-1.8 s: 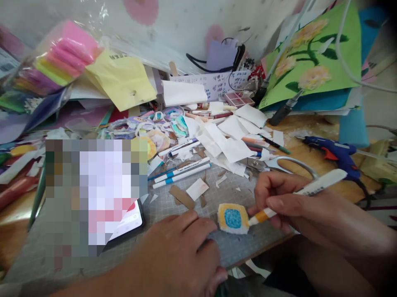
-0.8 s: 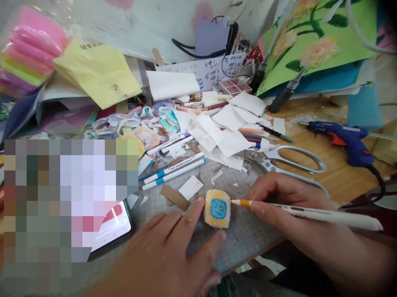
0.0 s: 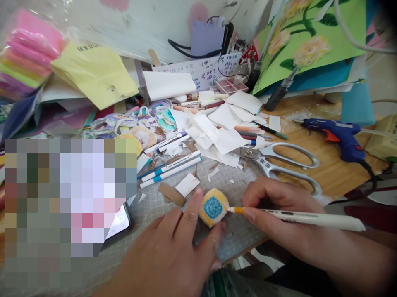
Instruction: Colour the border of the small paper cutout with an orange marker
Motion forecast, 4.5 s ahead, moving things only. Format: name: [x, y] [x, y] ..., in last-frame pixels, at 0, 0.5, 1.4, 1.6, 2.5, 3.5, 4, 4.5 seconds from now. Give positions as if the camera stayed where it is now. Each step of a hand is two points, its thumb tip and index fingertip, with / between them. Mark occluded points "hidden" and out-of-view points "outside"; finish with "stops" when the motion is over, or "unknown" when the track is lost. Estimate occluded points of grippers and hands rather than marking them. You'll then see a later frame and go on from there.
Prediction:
white marker with orange tip: [298, 217] [301, 239] [299, 244] [300, 240] [302, 215] [301, 204] [273, 186] [285, 198]
left hand: [208, 252]/[222, 223] [208, 255]/[222, 223] [208, 254]/[220, 224] [211, 253]/[220, 224] [212, 252]/[221, 224] [204, 252]/[218, 226] [206, 264]/[220, 232] [203, 271]/[217, 238]
right hand: [245, 209]/[254, 219] [243, 216]/[249, 229] [248, 221]/[252, 233] [247, 213]/[252, 227] [248, 204]/[254, 215] [252, 203]/[264, 213] [237, 185]/[247, 191] [241, 197]/[251, 205]

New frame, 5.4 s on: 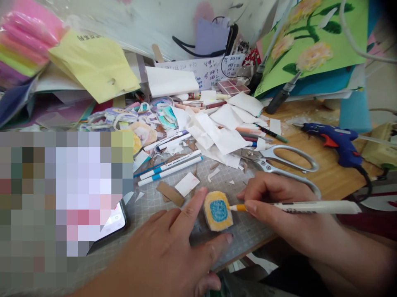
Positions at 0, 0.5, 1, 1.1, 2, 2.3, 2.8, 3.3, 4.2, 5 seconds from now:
white marker with orange tip: [296, 208] [298, 212] [300, 214] [300, 210] [299, 215] [294, 209] [273, 193] [261, 206] [269, 211] [347, 189]
small blue and orange paper cutout: [218, 210] [217, 210] [217, 211] [217, 211] [217, 210] [218, 209] [217, 210] [219, 210] [220, 209] [225, 223]
left hand: [201, 272]/[226, 238] [203, 270]/[224, 236] [202, 267]/[223, 235] [202, 264]/[224, 236] [202, 266]/[224, 233] [204, 268]/[223, 234] [210, 269]/[223, 235] [212, 272]/[225, 234] [212, 268]/[224, 233] [203, 220]/[199, 229]
right hand: [245, 200]/[255, 211] [251, 206]/[260, 219] [251, 205]/[262, 218] [251, 204]/[262, 217] [251, 206]/[264, 221] [248, 204]/[258, 217] [236, 187]/[245, 198] [219, 200]/[229, 211] [223, 209]/[234, 219] [300, 194]/[287, 184]

